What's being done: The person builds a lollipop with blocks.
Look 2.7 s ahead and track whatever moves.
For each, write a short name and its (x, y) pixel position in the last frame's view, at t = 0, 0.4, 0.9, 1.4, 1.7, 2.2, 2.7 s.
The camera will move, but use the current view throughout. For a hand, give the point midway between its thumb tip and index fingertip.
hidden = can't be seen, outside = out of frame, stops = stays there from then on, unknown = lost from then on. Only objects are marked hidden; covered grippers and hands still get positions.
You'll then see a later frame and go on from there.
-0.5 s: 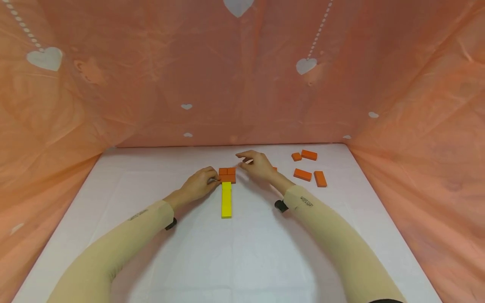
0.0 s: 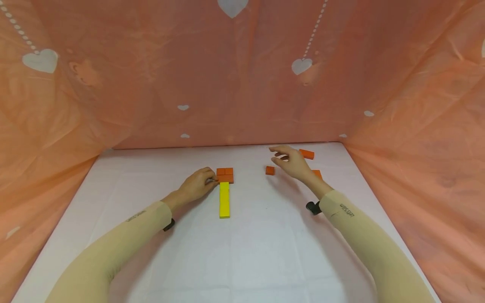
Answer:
orange rectangular block: (318, 174) (318, 174) (318, 174) (317, 177) (319, 178) (315, 172) (284, 165)
right hand: (268, 154) (297, 160) (315, 171) (316, 177) (317, 178) (312, 173) (283, 166)

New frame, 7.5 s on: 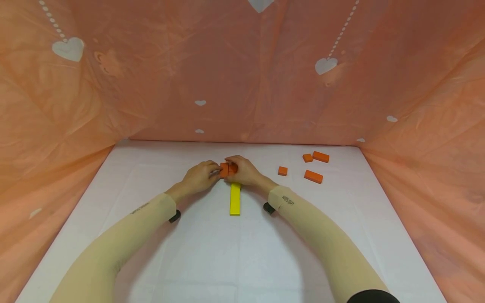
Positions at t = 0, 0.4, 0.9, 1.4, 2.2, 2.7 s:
right hand: (221, 170) (223, 170) (230, 163) (231, 166) (231, 166) (237, 161)

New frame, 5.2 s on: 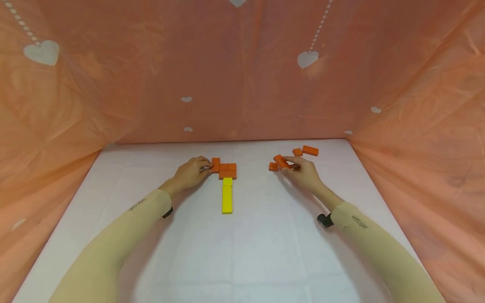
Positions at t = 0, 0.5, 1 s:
orange rectangular block: (281, 162) (252, 165) (244, 165)
right hand: (280, 164) (249, 167) (240, 168)

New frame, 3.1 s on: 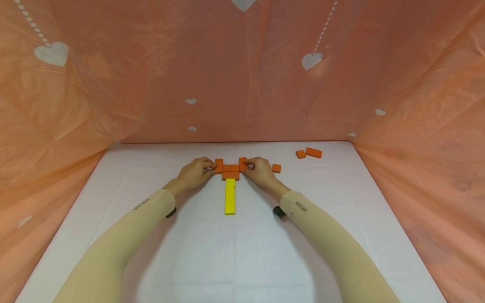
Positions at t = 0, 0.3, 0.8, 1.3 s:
right hand: (240, 167) (240, 168) (241, 168) (249, 160)

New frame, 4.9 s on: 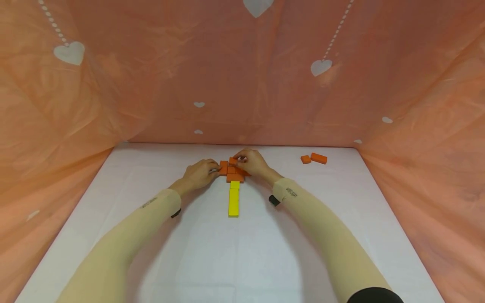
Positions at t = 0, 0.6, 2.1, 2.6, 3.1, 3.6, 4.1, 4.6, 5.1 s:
small orange square block: (305, 159) (305, 159) (305, 159) (305, 159) (305, 158) (306, 159) (303, 160) (285, 152) (259, 149)
right hand: (231, 162) (232, 162) (269, 155) (302, 153) (304, 156) (304, 160) (301, 159) (284, 152) (256, 149)

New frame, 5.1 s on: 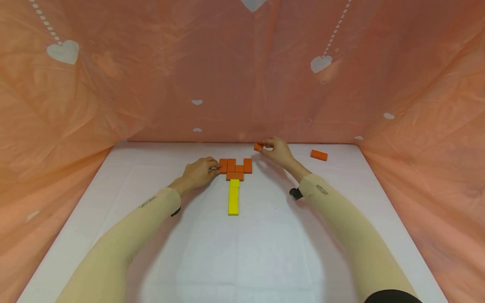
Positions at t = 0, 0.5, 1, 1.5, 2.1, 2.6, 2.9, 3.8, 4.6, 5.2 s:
small orange square block: (258, 147) (242, 154) (240, 158) stops
right hand: (255, 147) (239, 153) (236, 158) (235, 159) (236, 159) (236, 158) (245, 155) (315, 153) (322, 157) (321, 157)

